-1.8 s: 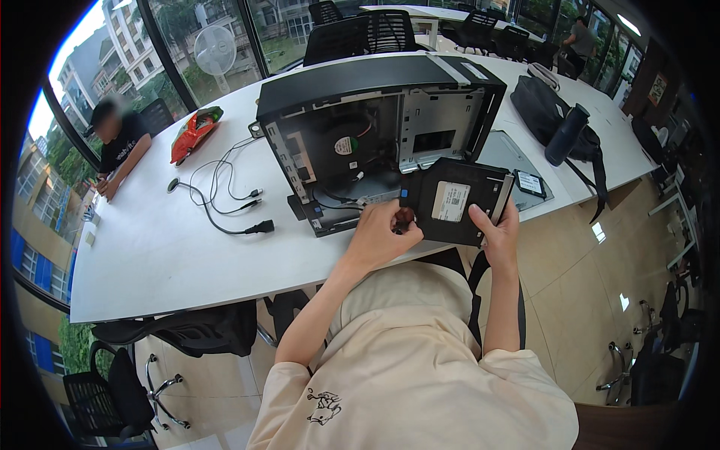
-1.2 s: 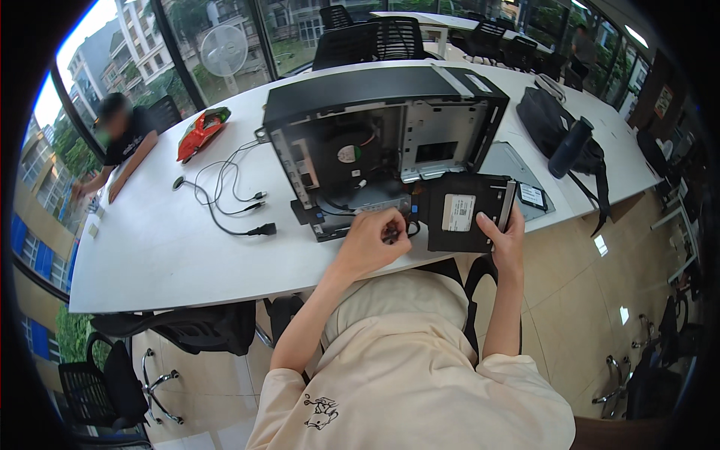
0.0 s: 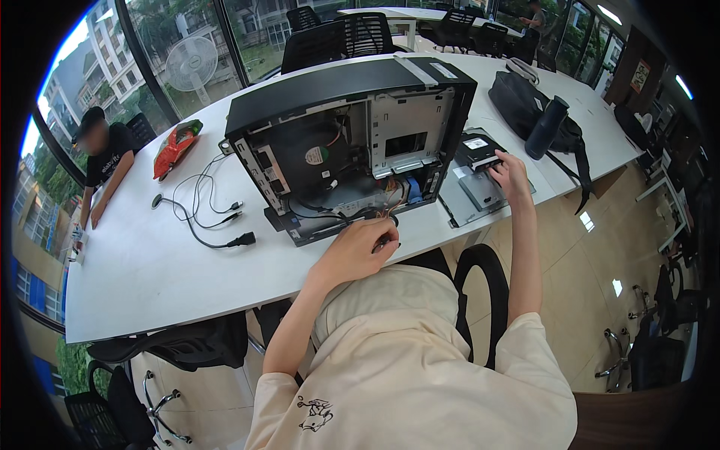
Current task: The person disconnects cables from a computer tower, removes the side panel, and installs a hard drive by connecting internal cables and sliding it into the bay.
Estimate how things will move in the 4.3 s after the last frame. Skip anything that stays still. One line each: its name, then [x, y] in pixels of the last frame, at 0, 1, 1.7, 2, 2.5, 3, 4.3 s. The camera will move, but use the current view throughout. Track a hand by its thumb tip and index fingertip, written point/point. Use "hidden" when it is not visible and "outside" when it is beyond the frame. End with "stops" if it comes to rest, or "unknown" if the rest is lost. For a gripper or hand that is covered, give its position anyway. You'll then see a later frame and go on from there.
black hinged case latch with blue tab: [280, 219] [280, 219] [289, 220] [291, 219] [274, 220] [263, 221] [264, 219]
left hand: [395, 246]/[390, 243] [280, 207]/[267, 193] [305, 216]/[279, 195] [302, 217]/[277, 200] [277, 233]/[268, 202] [269, 226]/[266, 212] [269, 225]/[268, 207]
right hand: [499, 151]/[496, 154] [445, 194]/[454, 169] [445, 196]/[451, 167] [442, 195]/[450, 168] [442, 195]/[450, 168] stops

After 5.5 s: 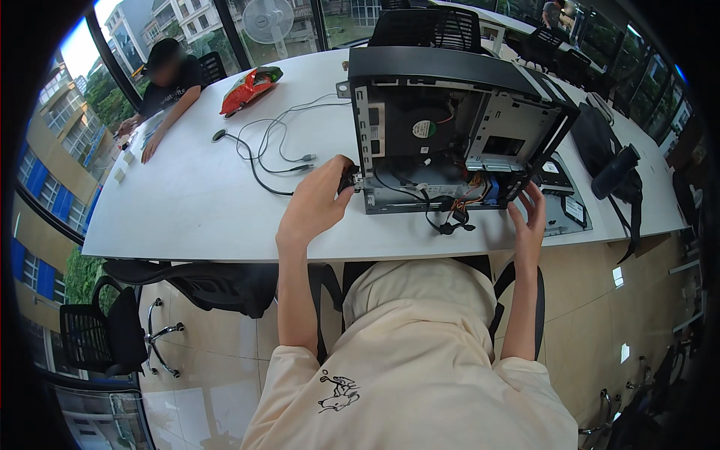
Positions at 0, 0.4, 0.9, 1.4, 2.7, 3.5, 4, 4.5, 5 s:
black Lexar SSD: [574, 210] [574, 210] [574, 210] [574, 210] [574, 210] [574, 210] [573, 209] [588, 209] [555, 199]
black mains power cord: [254, 175] [254, 175] [254, 175] [254, 175] [269, 167] [314, 158] stops
black SATA data cable: [426, 210] [426, 210] [426, 210] [426, 210] [426, 210] [426, 210] [426, 210] [426, 210] [410, 197]
left hand: [351, 189]/[348, 169] [354, 203]/[347, 169] [371, 202]/[347, 174] [380, 193]/[351, 174] [335, 191]/[336, 177] [353, 161]/[345, 132] [381, 183]/[359, 151] [392, 179]/[358, 135] [447, 240]/[445, 227]
right hand: [510, 205]/[527, 182] [511, 203]/[527, 182] [510, 206]/[527, 182] [511, 205]/[527, 182] [508, 207]/[526, 183] [577, 191]/[583, 181] [566, 218]/[575, 200] [582, 212]/[596, 209] [571, 203]/[536, 184]

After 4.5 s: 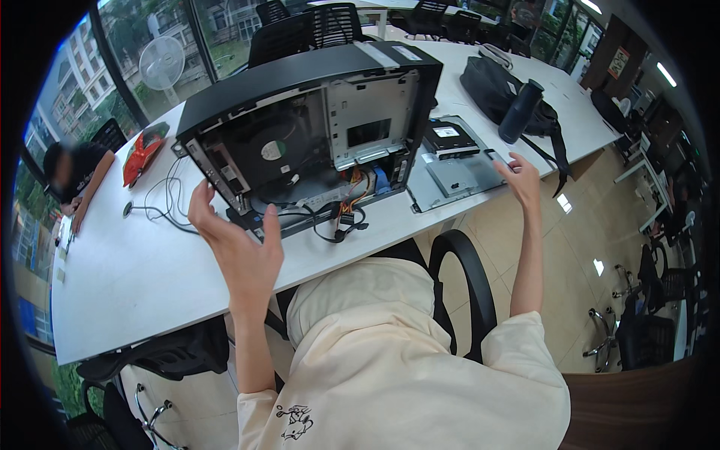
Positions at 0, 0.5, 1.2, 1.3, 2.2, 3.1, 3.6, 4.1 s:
black Lexar SSD: [498, 161] [432, 171] [381, 193] [381, 197] [381, 219] [391, 215] [405, 212] [405, 210]
black SATA data cable: [314, 222] [301, 214] [349, 246] [350, 246] [335, 249] [336, 253] [311, 256] [294, 217]
left hand: [264, 209]/[214, 181] [349, 245]/[342, 233] [369, 256]/[364, 243] [369, 253]/[361, 240] [360, 247]/[360, 238] [365, 245]/[364, 244] [329, 259]/[328, 257] [347, 244]/[339, 230]
right hand: [496, 164]/[512, 156] [467, 165]/[426, 157] [431, 184]/[372, 182] [433, 186]/[372, 183] [396, 205]/[381, 187] [407, 200]/[393, 179] [416, 198]/[404, 177] [414, 196]/[401, 179]

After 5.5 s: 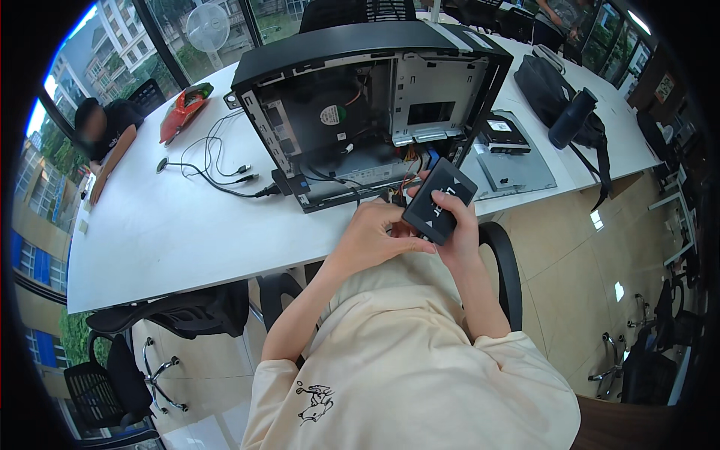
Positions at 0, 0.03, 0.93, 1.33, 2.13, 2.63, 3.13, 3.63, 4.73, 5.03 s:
black Lexar SSD: [439, 200] [438, 200] [465, 191] [460, 184] [462, 176] [459, 176] [462, 174] [479, 166] [488, 160] [482, 161]
multicolored SATA power cable: [397, 197] [396, 197] [407, 193] [418, 187] [415, 178] [412, 178] [414, 174] [423, 176] [435, 163] [433, 169]
left hand: [427, 256]/[416, 235] [428, 256]/[416, 236] [393, 213]/[404, 189] [409, 209]/[414, 193] [430, 201]/[411, 199] [430, 198]/[416, 195] [423, 200]/[418, 171] [407, 204]/[411, 177] [421, 197]/[418, 171] [416, 187]/[418, 170]
right hand: [439, 193]/[424, 175] [438, 193]/[423, 175] [470, 180]/[458, 161] [463, 173]/[455, 161] [460, 171]/[459, 158] [452, 173]/[453, 161] [450, 178]/[452, 170] [467, 166]/[469, 163] [485, 166]/[484, 160] [481, 168]/[479, 164]

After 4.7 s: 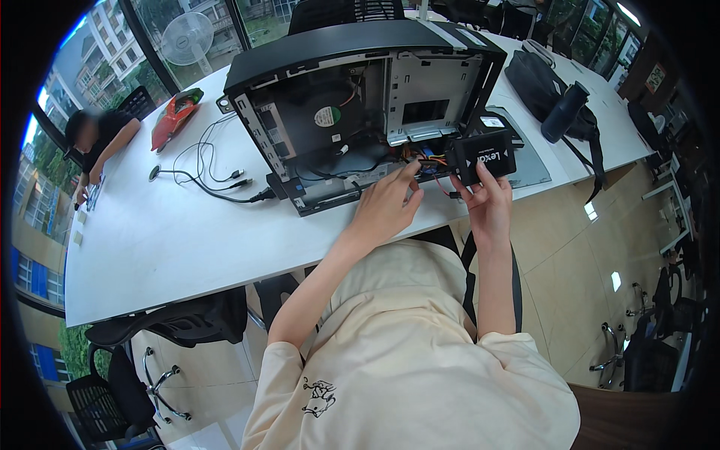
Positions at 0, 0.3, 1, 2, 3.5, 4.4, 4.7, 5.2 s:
black Lexar SSD: [484, 157] [478, 159] [466, 188] [423, 172] [333, 170] [326, 165] [326, 167] [314, 173]
black SATA data cable: [343, 177] [343, 177] [343, 177] [343, 177] [336, 270] [338, 285] [335, 279] [332, 288]
multicolored SATA power cable: [431, 162] [428, 169] [409, 194] [368, 168] [390, 161] stops
left hand: [418, 196]/[414, 170] [413, 187]/[414, 169] [417, 160]/[429, 150] [339, 189]/[357, 154] [345, 232]/[352, 215] [357, 230]/[355, 216] [357, 226]/[352, 215] [357, 233]/[351, 224]
right hand: [481, 164]/[480, 158] [477, 166]/[476, 162] [458, 198]/[456, 188] [403, 176]/[400, 146] [361, 183]/[348, 159] [344, 178]/[349, 163] [343, 185]/[343, 169] [341, 193]/[326, 176]

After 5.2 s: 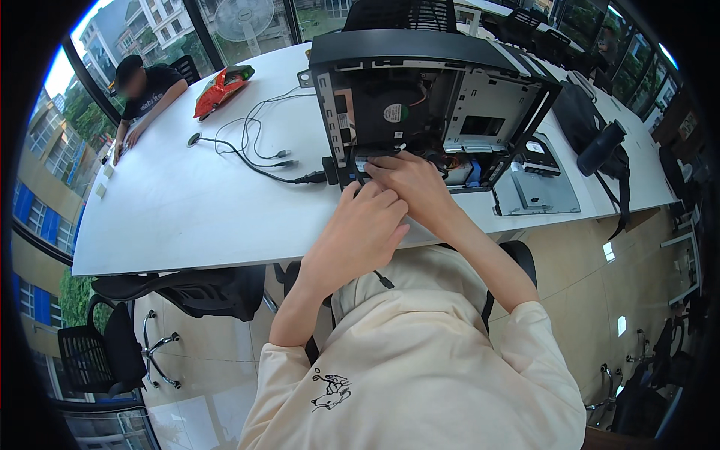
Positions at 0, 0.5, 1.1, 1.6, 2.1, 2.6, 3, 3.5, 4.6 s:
black slim optical drive with white label: [539, 156] [539, 156] [539, 156] [539, 156] [536, 151] [572, 154] [552, 197] [499, 212] [522, 212]
black Lexar SSD: [366, 165] [383, 163] stops
black SATA data cable: [379, 276] [395, 258] [424, 237] [424, 237] [424, 237] [412, 204] [440, 228] stops
left hand: [402, 229]/[397, 220] [403, 238]/[397, 218] [407, 186]/[419, 168] [398, 177]/[408, 163] [409, 200]/[413, 190] [438, 256]/[434, 248] [448, 235]/[444, 236] [451, 237]/[431, 234] [444, 233]/[441, 233]
right hand: [388, 190]/[376, 170] [406, 203]/[389, 188] [533, 195]/[526, 185] [558, 173]/[564, 167] [542, 157]/[551, 157] [586, 174]/[584, 168] [563, 193]/[550, 176] [515, 195]/[509, 175] [531, 196]/[525, 179]

